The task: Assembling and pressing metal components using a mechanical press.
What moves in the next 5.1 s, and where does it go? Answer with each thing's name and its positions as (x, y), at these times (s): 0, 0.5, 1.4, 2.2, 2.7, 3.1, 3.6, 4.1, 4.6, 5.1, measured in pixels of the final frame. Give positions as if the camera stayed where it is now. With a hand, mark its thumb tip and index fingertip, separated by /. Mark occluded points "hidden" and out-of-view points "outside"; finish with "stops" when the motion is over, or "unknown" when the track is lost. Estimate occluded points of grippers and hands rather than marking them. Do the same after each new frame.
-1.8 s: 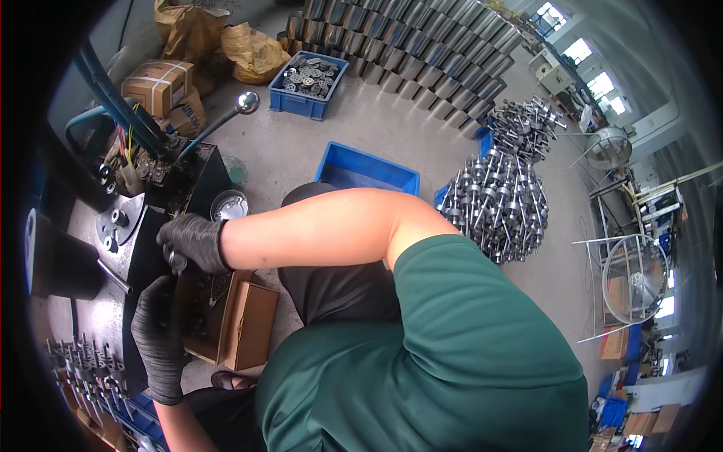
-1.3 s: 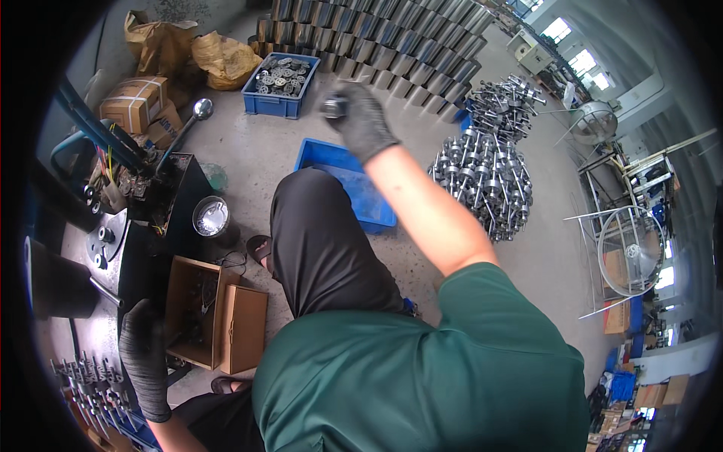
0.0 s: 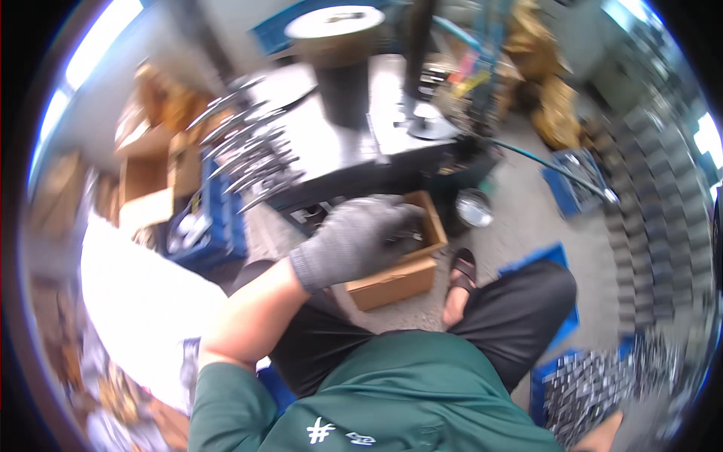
steel rotor shaft: hidden (245, 150) (259, 144) (330, 136) (336, 125) (345, 118) (346, 126) (355, 128) (355, 131) (338, 80)
left hand: (409, 242)/(422, 218) (334, 149)/(340, 133) (251, 133)/(256, 131) (365, 129)/(362, 122) (368, 122)/(364, 125) (364, 131)/(359, 120) (355, 126)/(355, 135) (369, 139)/(362, 134) (369, 152)/(363, 132) (354, 102)/(335, 75)
right hand: (623, 334)/(625, 336) (603, 248)/(604, 240) (430, 163)/(427, 151) (427, 116)/(436, 101) (432, 116)/(434, 99) (404, 123)/(408, 116) (390, 26)/(392, 21) (365, 8)/(376, 3) (412, 190)/(412, 182) (422, 234)/(425, 227)

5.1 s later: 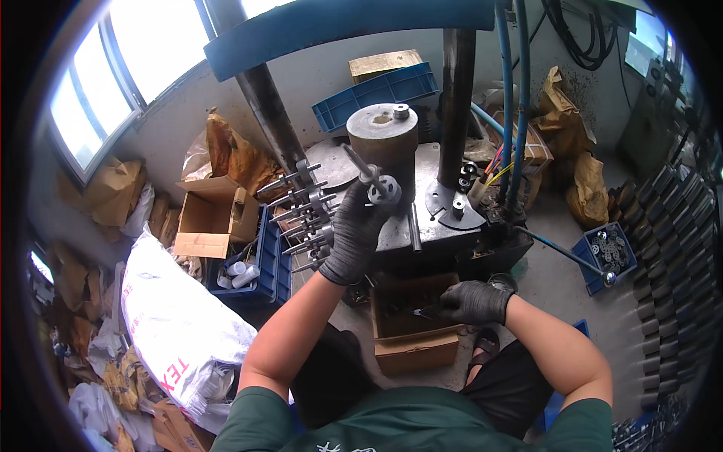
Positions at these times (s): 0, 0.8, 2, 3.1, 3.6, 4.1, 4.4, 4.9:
steel rotor shaft: (378, 185) (391, 88) (397, 85) (398, 88) stops
press lever with ball knob: (567, 252) (567, 252) (555, 253) (554, 265) (564, 203) (550, 268) (549, 260) (548, 260)
left hand: (391, 201)/(378, 175) (406, 93)/(394, 74) (410, 89)/(397, 79) (411, 92)/(403, 88) (412, 90)/(402, 84) stops
right hand: (442, 315)/(447, 309) (439, 330)/(439, 325) (577, 289)/(574, 271) (576, 309)/(569, 302) (590, 139)/(589, 125) (568, 317)/(565, 311) (572, 293)/(568, 284) (574, 292)/(569, 283)

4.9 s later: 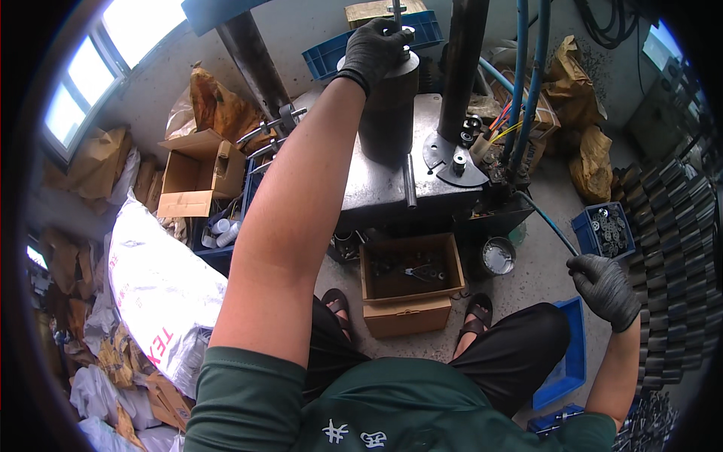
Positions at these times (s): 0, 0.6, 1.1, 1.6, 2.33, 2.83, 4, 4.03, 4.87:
steel rotor shaft: (401, 32) (402, 32) (399, 32) (399, 31) (449, 238) (432, 244) (392, 223) (397, 220) (544, 272)
press lever with ball knob: (556, 231) (556, 229) (573, 206) (569, 152) (573, 220) stops
left hand: (415, 36)/(397, 28) (415, 37)/(397, 29) (418, 36)/(401, 29) (413, 45)/(397, 27) (431, 233)/(447, 188) (427, 230)/(434, 199) (388, 223)/(391, 193) (392, 222)/(395, 192) (387, 223)/(394, 199)
right hand: (580, 269)/(575, 259) (579, 270)/(574, 258) (619, 183)/(616, 170) (595, 74)/(595, 62) (539, 252)/(530, 230) (449, 193)/(417, 213) (399, 233)/(394, 209) (400, 231)/(395, 210) (540, 283)/(541, 278)

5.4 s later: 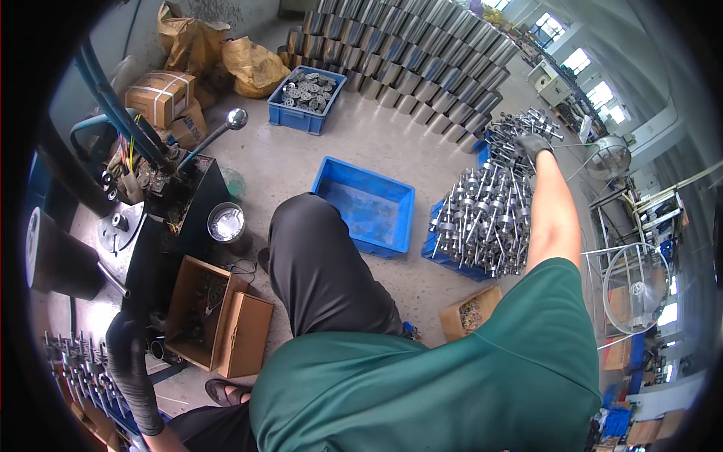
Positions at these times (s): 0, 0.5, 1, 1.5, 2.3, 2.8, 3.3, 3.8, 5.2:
steel rotor shaft: (520, 145) (510, 198) hidden hidden hidden hidden hidden hidden hidden
steel rotor shaft: hidden hidden hidden hidden (72, 366) (78, 361) (72, 356) (100, 338) (95, 297)
small steel bushing: (120, 223) (120, 223) (120, 223) (120, 223) (120, 223) (120, 223) (120, 223) (120, 223) (128, 206)
left hand: (137, 334)/(124, 311) (142, 349)/(128, 324) (166, 332)/(157, 310) (162, 338)/(151, 314) (80, 354)/(73, 346) (76, 375)/(75, 370) (69, 338)/(67, 334) (89, 336)/(81, 313) (96, 286)/(93, 282)
right hand: (520, 142)/(524, 148) (510, 186)/(511, 190) (548, 203)/(548, 206) (519, 138)/(522, 140) (175, 286)/(186, 256) (166, 255)/(154, 268) (182, 272)/(179, 272) (164, 260)/(161, 262) (131, 210)/(129, 191)

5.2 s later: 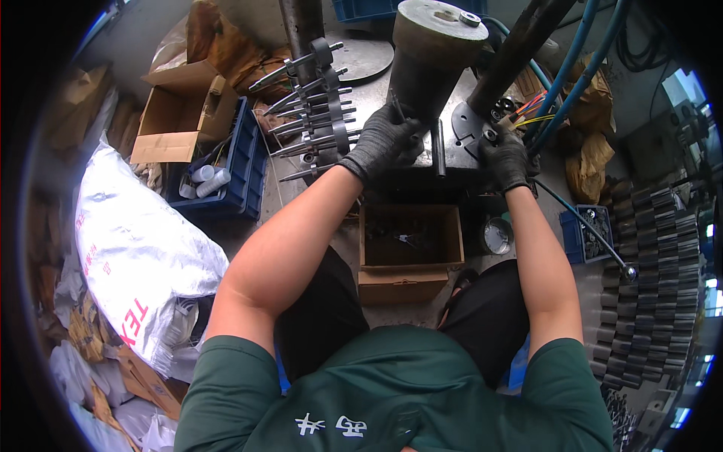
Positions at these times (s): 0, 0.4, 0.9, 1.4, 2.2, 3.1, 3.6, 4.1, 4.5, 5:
steel rotor shaft: (402, 120) (411, 117) (422, 125) (423, 125) (422, 125) outside outside outside outside outside
press lever with ball knob: (583, 221) (583, 221) (583, 221) (583, 221) (583, 221) (583, 221) (583, 221) (583, 221) (578, 217) (558, 234)
left hand: (420, 122)/(415, 114) (427, 128)/(415, 115) (424, 129)/(417, 126) (425, 128)/(414, 128) (423, 136)/(419, 133) outside outside (482, 3)/outside (475, 3)/outside (481, 6)/outside
right hand: (485, 138)/(497, 128) (482, 140)/(486, 136) (507, 97)/(509, 89) (470, 18)/(473, 18) (463, 225)/(460, 212) (431, 255)/(423, 252) (443, 276)/(444, 269) (465, 284)/(459, 273) (593, 239)/(596, 216) (564, 300)/(569, 293)

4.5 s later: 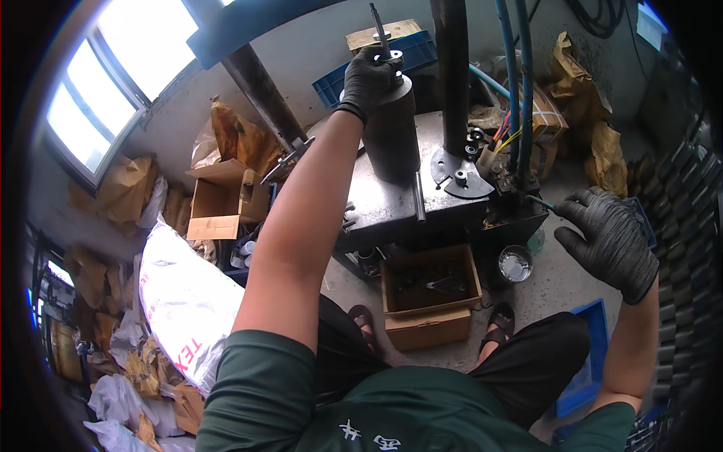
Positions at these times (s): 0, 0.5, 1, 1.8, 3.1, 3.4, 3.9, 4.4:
press lever with ball knob: (568, 218) (566, 244) (567, 243) (580, 177) (567, 238) (567, 237) (566, 231) (577, 160)
left hand: (402, 62)/(393, 55) (411, 62)/(396, 54) (412, 63)/(398, 54) (414, 63)/(400, 57) (413, 64)/(398, 56) (412, 64)/(398, 55) (415, 65)/(400, 54) (416, 66)/(409, 57)
right hand: (563, 234)/(563, 209) (573, 309)/(580, 301) (575, 302)/(584, 299) (604, 110)/(604, 97) (584, 292)/(581, 283) (585, 290)/(580, 280) (593, 267)/(590, 255) (584, 72)/(585, 64)

